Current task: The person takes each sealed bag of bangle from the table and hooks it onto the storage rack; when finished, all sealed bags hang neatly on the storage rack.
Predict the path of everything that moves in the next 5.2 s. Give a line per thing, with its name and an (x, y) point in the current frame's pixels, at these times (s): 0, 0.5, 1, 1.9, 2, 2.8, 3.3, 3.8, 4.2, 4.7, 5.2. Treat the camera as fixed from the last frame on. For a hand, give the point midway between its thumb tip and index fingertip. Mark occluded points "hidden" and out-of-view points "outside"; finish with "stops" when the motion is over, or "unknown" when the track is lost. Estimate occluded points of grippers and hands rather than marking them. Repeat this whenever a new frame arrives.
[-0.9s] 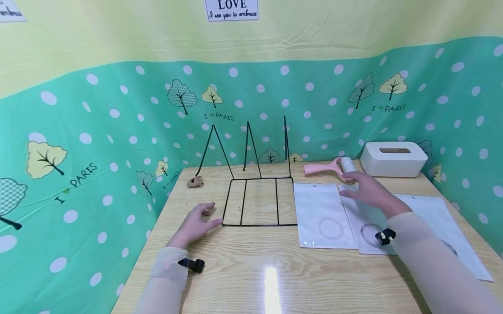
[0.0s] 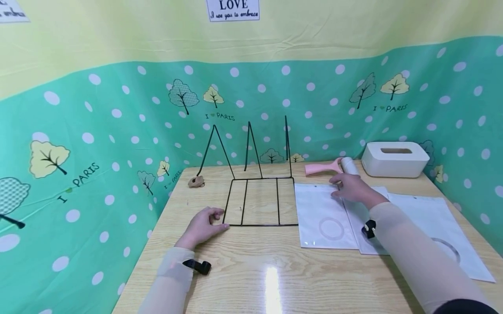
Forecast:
white sealed bag with pink bangle: (325, 215) (325, 215) (324, 215) (324, 210) (324, 210) (328, 201) (331, 199) (322, 197) (312, 199) (299, 200) (283, 202)
right hand: (329, 189) (328, 190) (328, 190) (333, 179) (334, 178) (348, 180) (351, 177) (347, 175) (337, 176) (322, 178) (304, 177)

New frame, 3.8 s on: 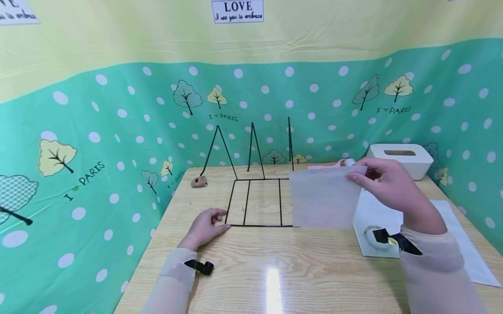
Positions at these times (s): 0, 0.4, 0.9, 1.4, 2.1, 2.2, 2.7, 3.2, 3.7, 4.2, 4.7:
white sealed bag with pink bangle: (325, 198) (314, 200) (302, 201) (286, 202) (265, 205) (263, 204) (253, 204) (242, 203) (232, 201) (224, 200) (215, 199)
right hand: (350, 176) (340, 177) (325, 179) (306, 178) (284, 183) (281, 184) (270, 187) (262, 190) (253, 188) (245, 186) (237, 184)

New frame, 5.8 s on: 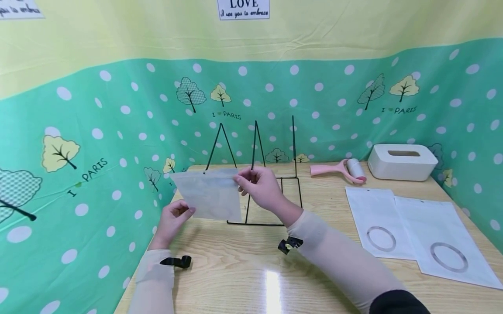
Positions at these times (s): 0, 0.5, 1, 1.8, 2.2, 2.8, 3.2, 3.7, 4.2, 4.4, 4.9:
white sealed bag with pink bangle: (210, 195) (210, 193) (213, 187) (217, 174) (219, 167) stops
left hand: (188, 211) (188, 209) (192, 205) (196, 192) (199, 184) (201, 178) (201, 178) (200, 179) (194, 182) (194, 186) (204, 197)
right hand: (231, 179) (232, 176) (233, 170) (236, 155) (238, 148) (239, 144) (239, 144) (240, 147) (250, 155) (256, 165) (292, 171)

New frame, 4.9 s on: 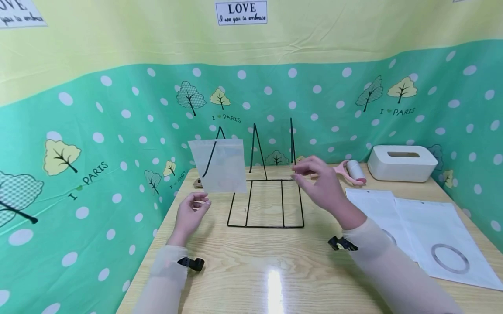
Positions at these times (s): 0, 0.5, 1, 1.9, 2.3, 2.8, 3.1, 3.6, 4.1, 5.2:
left hand: (204, 199) (216, 208) (223, 217) (226, 221) stops
right hand: (291, 173) (330, 162) (360, 153) (384, 158) (386, 167) (380, 175) (378, 181) (379, 190) (378, 193) (373, 188)

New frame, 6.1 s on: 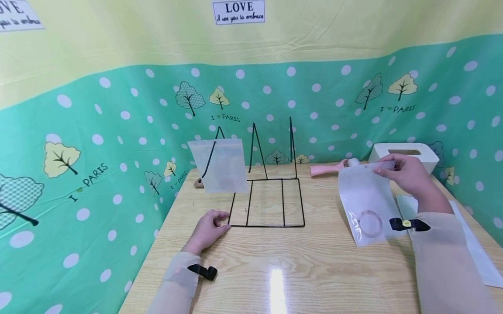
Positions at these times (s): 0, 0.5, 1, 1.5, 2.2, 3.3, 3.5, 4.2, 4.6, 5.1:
white sealed bag with brown bangle: (367, 202) (366, 201) (366, 191) (365, 184) (368, 182) (344, 190) (336, 192) (317, 195) (303, 200) (289, 202)
left hand: (226, 222) (226, 222) (226, 222) (226, 222) (226, 222) (226, 222) (226, 222) (227, 219) (231, 217) (242, 223)
right hand: (376, 167) (381, 165) (388, 163) (391, 159) (396, 157) (371, 163) (364, 165) (340, 173) (325, 176) (308, 180)

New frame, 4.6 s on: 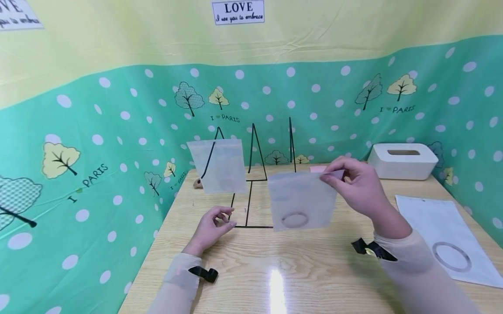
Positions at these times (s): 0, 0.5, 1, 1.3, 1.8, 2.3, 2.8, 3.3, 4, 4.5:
white sealed bag with brown bangle: (303, 201) (288, 203) (275, 205) (269, 206) (263, 203) (257, 201) (253, 199) (251, 197) (252, 190) (253, 183)
left hand: (230, 218) (241, 223) (247, 231) (244, 233) (239, 229) (234, 227) (230, 224) (228, 223) (227, 214) (229, 205)
right hand: (324, 177) (307, 180) (293, 184) (288, 187) (286, 185) (283, 185) (277, 180) (274, 179) (274, 170) (273, 162)

